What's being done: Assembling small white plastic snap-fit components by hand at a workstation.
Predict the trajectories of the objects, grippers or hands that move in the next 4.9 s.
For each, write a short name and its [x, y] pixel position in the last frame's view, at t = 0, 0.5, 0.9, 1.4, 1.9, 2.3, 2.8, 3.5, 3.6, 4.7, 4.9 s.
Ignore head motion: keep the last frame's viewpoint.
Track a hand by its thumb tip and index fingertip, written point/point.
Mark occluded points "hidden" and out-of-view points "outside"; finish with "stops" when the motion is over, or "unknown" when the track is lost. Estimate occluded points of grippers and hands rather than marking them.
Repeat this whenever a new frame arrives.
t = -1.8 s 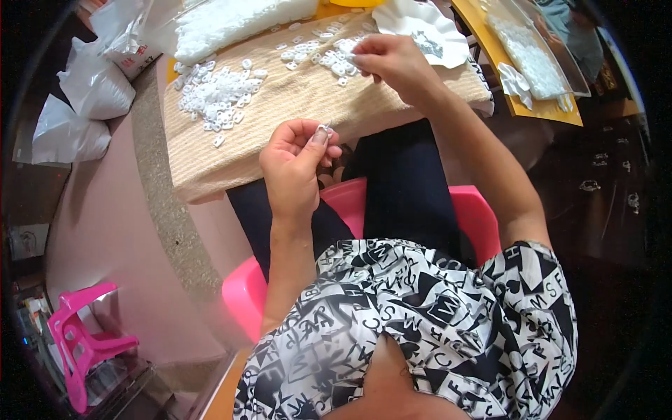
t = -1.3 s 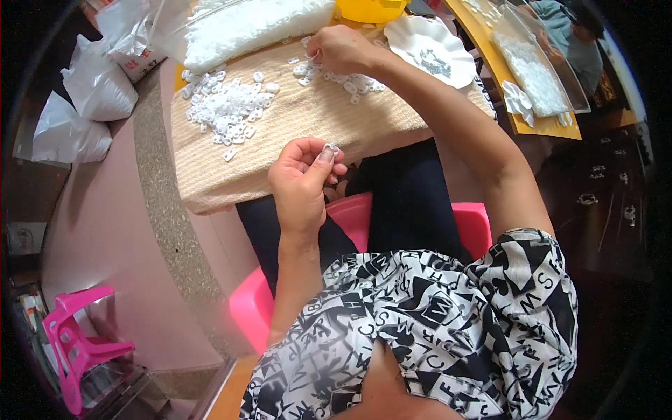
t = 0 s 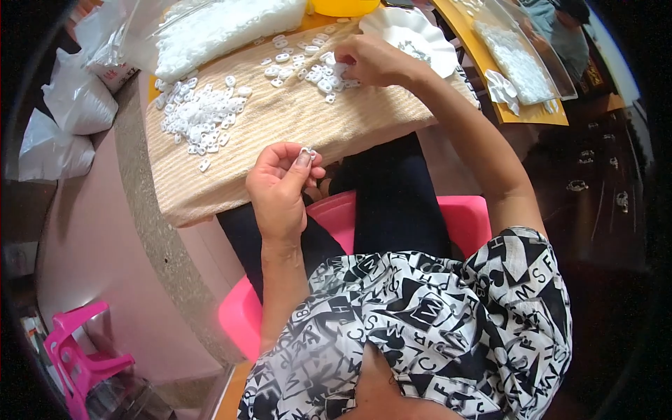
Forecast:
white two-hole plastic insert: [308, 152] [310, 154] [312, 153] [310, 151] [312, 153] [327, 156] [332, 158] [340, 162] stops
white oval plastic housing: hidden hidden hidden hidden [345, 77] [362, 127] [366, 134] [359, 149] stops
left hand: [305, 153]/[303, 149] [308, 154]/[306, 150] [310, 154]/[308, 150] [307, 152]/[305, 148] [309, 154]/[307, 149] [322, 157]/[322, 152] [327, 159]/[328, 153] [337, 165]/[334, 156] [337, 165]/[334, 156] unknown
right hand: [349, 69]/[343, 59] [353, 71]/[340, 66] [343, 67]/[338, 66] [321, 73]/[312, 69] [347, 71]/[338, 75] [372, 131]/[350, 114] [375, 139]/[359, 132] [369, 148]/[354, 136] [368, 150]/[353, 138] [362, 148]/[353, 139] [360, 151]/[350, 141]

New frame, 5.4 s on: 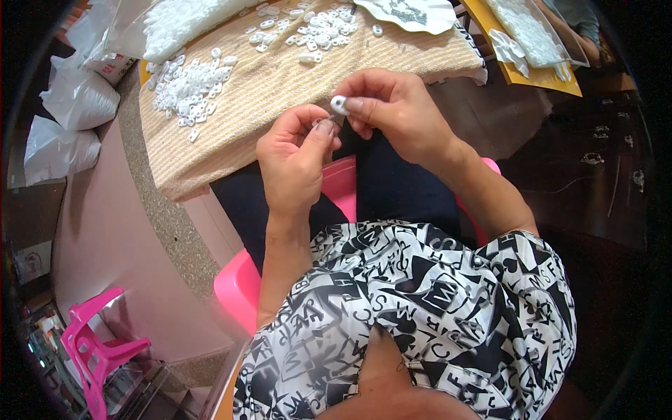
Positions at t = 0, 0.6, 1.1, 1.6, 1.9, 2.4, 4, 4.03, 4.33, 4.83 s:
white oval plastic housing: [339, 104] [334, 106] [334, 108] [335, 112] [334, 110] [334, 117] hidden hidden [333, 113] [324, 121]
left hand: [327, 121]/[328, 113] [326, 118]/[327, 110] [329, 118]/[329, 111] [325, 124]/[326, 113] [329, 126]/[328, 115] [331, 126]/[324, 107] [344, 139]/[336, 117] [342, 137]/[335, 115] [318, 132]/[315, 91] [312, 128]/[316, 108]
right hand: [346, 107]/[335, 102] [344, 104]/[333, 101] [341, 108]/[333, 101] [345, 111]/[336, 109] [342, 111]/[333, 103] [345, 117]/[335, 116] [342, 123]/[336, 128] [343, 121]/[336, 125] [344, 107]/[335, 110] [336, 116]/[326, 118]

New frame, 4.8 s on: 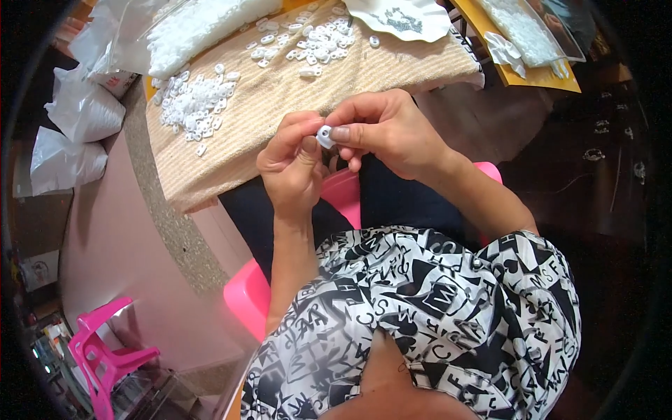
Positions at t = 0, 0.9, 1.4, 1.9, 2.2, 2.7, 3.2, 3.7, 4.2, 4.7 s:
white oval plastic housing: [326, 134] outside hidden hidden hidden hidden hidden hidden hidden hidden
white two-hole plastic insert: hidden hidden hidden hidden hidden [303, 54] [334, 113] [335, 119] [339, 122] [331, 122]
small metal spring: hidden hidden hidden hidden hidden hidden [344, 92] [342, 109] [342, 115] hidden
left hand: [314, 141]/[317, 122] [295, 134]/[303, 116] [298, 114]/[290, 104] [335, 57]/[335, 57] [323, 47]/[327, 41] [304, 56]/[302, 47] [328, 114]/[325, 102] [330, 125]/[327, 110] [336, 125]/[333, 114] [330, 124]/[329, 116]
right hand: [336, 129]/[327, 131] outside [403, 24]/[394, 12] [401, 12]/[399, 10] [405, 15]/[403, 13] [410, 3]/[410, 6] [350, 85]/[345, 89] [349, 104]/[345, 109] [346, 115]/[343, 116] [338, 118]/[338, 118]

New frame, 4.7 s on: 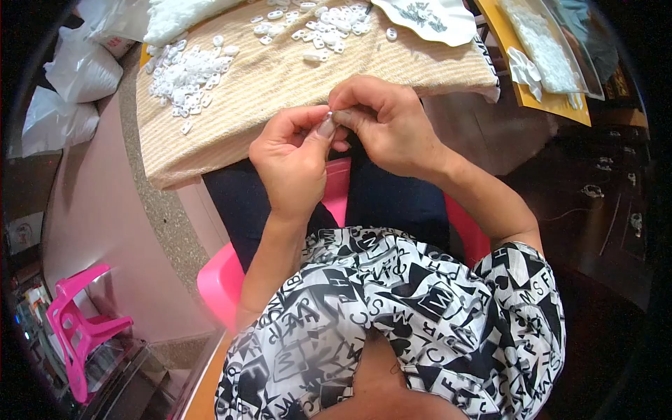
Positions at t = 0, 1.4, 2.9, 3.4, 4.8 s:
white oval plastic housing: [316, 56] [347, 66] [345, 97] [345, 101] [334, 104]
white two-hole plastic insert: [330, 117] [303, 107] [320, 110] [325, 114] [327, 112]
left hand: [328, 118]/[328, 109] [302, 107]/[299, 98] [318, 116]/[318, 102] [325, 117]/[322, 105] [326, 117]/[326, 104]
right hand: [338, 113]/[337, 113] [354, 58]/[347, 65] [352, 99]/[338, 89] [354, 107]/[343, 95] [346, 107]/[332, 98]

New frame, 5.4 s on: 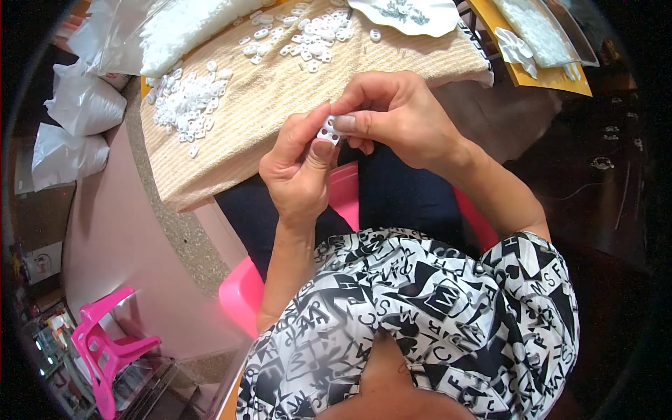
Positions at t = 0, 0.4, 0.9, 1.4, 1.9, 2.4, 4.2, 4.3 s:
white oval plastic housing: [332, 124] [331, 135] [327, 121] [324, 108] hidden hidden hidden hidden
white two-hole plastic insert: [328, 135] [329, 142] [327, 128] [325, 115] hidden hidden hidden hidden
left hand: [331, 141]/[324, 110] [331, 147]/[325, 121] [328, 146]/[318, 125] [301, 132]/[296, 100] [293, 128]/[287, 108] [285, 104]/[278, 93] [300, 124]/[302, 111] [301, 125]/[302, 110]
right hand: [338, 121]/[336, 120] [335, 130]/[335, 130] [329, 134]/[330, 137] [334, 103]/[327, 99] outside [420, 7]/[414, 1] outside/[412, 1] outside

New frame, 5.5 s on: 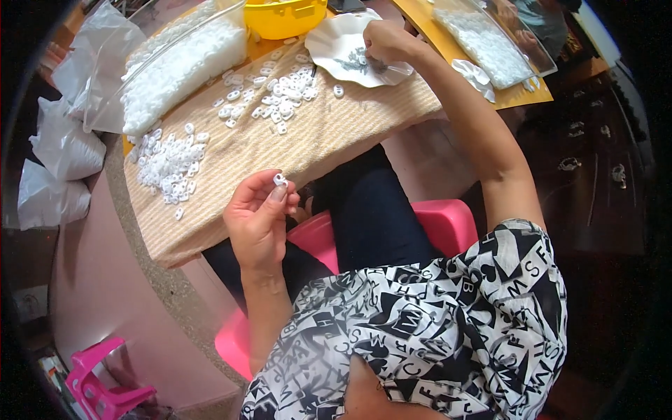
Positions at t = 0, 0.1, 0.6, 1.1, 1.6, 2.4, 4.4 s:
white two-hole plastic insert: [280, 181] [280, 180] [285, 178] [297, 180] [299, 183] [302, 183] [281, 174]
small metal spring: hidden hidden hidden [302, 166] [301, 174] [304, 176] [283, 168]
left hand: [279, 188]/[275, 171] [282, 188]/[278, 171] [283, 180]/[279, 173] [291, 187]/[290, 175] [294, 190]/[292, 177] [298, 191]/[296, 178] [280, 179]/[275, 170]
right hand: [376, 47]/[375, 46] [376, 51]/[379, 50] [383, 38]/[383, 37] [310, 156]/[303, 156] [306, 166]/[299, 169] [309, 169]/[304, 170] [316, 152]/[306, 139]

